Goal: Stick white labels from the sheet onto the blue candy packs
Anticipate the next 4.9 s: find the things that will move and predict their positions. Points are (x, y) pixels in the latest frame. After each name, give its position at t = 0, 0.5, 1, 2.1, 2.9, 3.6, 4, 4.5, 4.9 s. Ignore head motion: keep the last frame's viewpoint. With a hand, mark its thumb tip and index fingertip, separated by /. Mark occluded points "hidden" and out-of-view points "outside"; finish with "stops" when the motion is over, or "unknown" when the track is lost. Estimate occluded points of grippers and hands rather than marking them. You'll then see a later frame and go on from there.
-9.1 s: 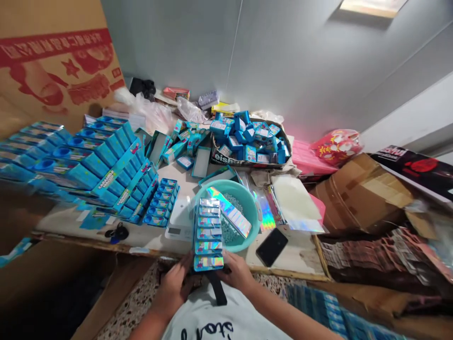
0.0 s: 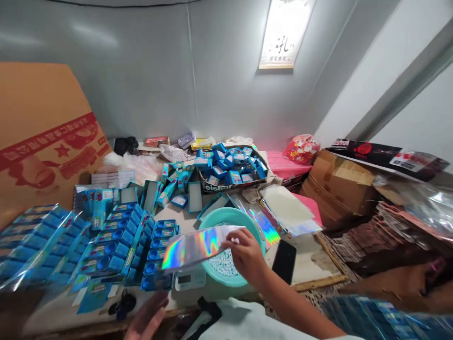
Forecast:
holographic sheet of white labels: (200, 246) outside (123, 325) outside outside outside outside outside outside
right hand: (231, 247)/(219, 247) outside (145, 288)/(147, 296) outside outside outside outside outside outside

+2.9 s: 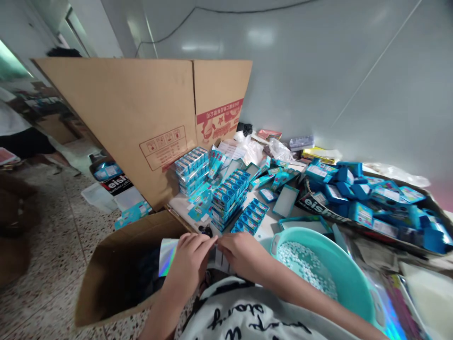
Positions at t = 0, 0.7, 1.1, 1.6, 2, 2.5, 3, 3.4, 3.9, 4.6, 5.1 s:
holographic sheet of white labels: (202, 258) (194, 262) (195, 266) (198, 271) (211, 259) (219, 259) (223, 250) (225, 246) (231, 244) (314, 272) (314, 272)
left hand: (207, 252)/(217, 239) (200, 256)/(206, 243) (199, 272)/(207, 256) (203, 273)/(211, 260) (214, 262)/(222, 246) (222, 256)/(230, 248) (226, 247)/(234, 239) (224, 238)/(233, 236) (229, 241)/(237, 241) (235, 231)/(223, 214) (226, 233)/(217, 220)
right hand: (223, 249)/(221, 256) (215, 254)/(214, 263) (215, 259)/(213, 270) (218, 261)/(213, 270) (227, 254)/(222, 262) (236, 253)/(227, 257) (239, 247)/(231, 249) (238, 245)/(233, 246) (247, 240)/(238, 238) (260, 233)/(257, 219) (226, 223)/(224, 224)

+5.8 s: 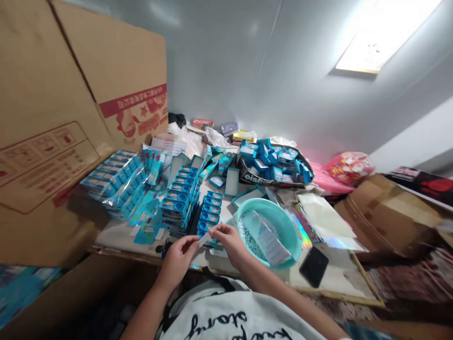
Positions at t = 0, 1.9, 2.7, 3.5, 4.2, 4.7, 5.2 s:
holographic sheet of white labels: (268, 238) (268, 238) (263, 214) (243, 254) (250, 266) (248, 257) (243, 258)
right hand: (208, 230)/(211, 234) (213, 232)/(220, 229) (277, 222)/(270, 222) (254, 245)/(258, 251) (258, 256)/(249, 263) (249, 248)/(241, 256) (246, 244)/(238, 250)

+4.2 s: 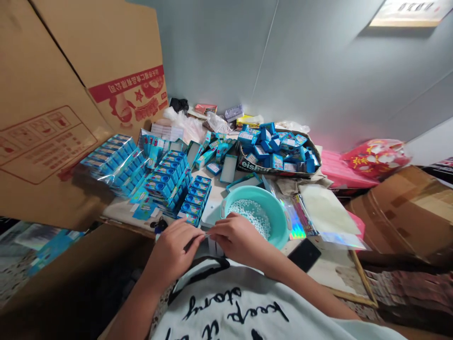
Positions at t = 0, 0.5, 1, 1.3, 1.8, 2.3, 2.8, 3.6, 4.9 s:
holographic sheet of white labels: (205, 244) (205, 236) (199, 237) (201, 233) (244, 214) (253, 234) (259, 227) stops
small white label: hidden hidden hidden hidden (189, 220) (176, 208) (179, 212) (183, 220) (185, 206)
left hand: (202, 236)/(206, 238) (198, 237)/(207, 226) (197, 241)/(202, 227) (205, 246)/(208, 238) (190, 221)/(188, 217) (169, 214)/(166, 200) (184, 233)/(186, 207) (180, 224)/(184, 219) (179, 201)/(182, 206)
right hand: (217, 235)/(207, 241) (212, 228)/(205, 235) (208, 224)/(201, 229) (212, 219)/(210, 223) (251, 206)/(250, 208) (257, 219)/(256, 212) (192, 229)/(185, 225) (187, 211)/(186, 215) (188, 203)/(193, 208)

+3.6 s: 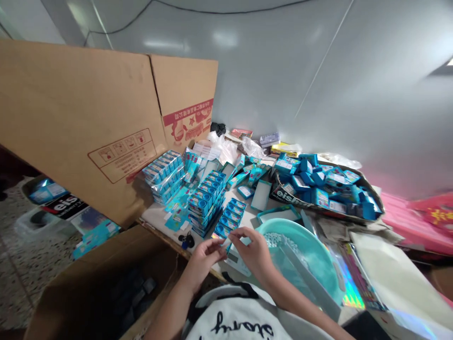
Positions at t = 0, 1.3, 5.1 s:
row of blue candy packs: (229, 221) (227, 218) (241, 221)
small white label: (226, 243) (221, 227) hidden
left hand: (225, 248)/(225, 241) (216, 220)/(217, 225) (190, 265)/(189, 260)
right hand: (231, 235)/(229, 238) (226, 225)/(229, 231) unknown

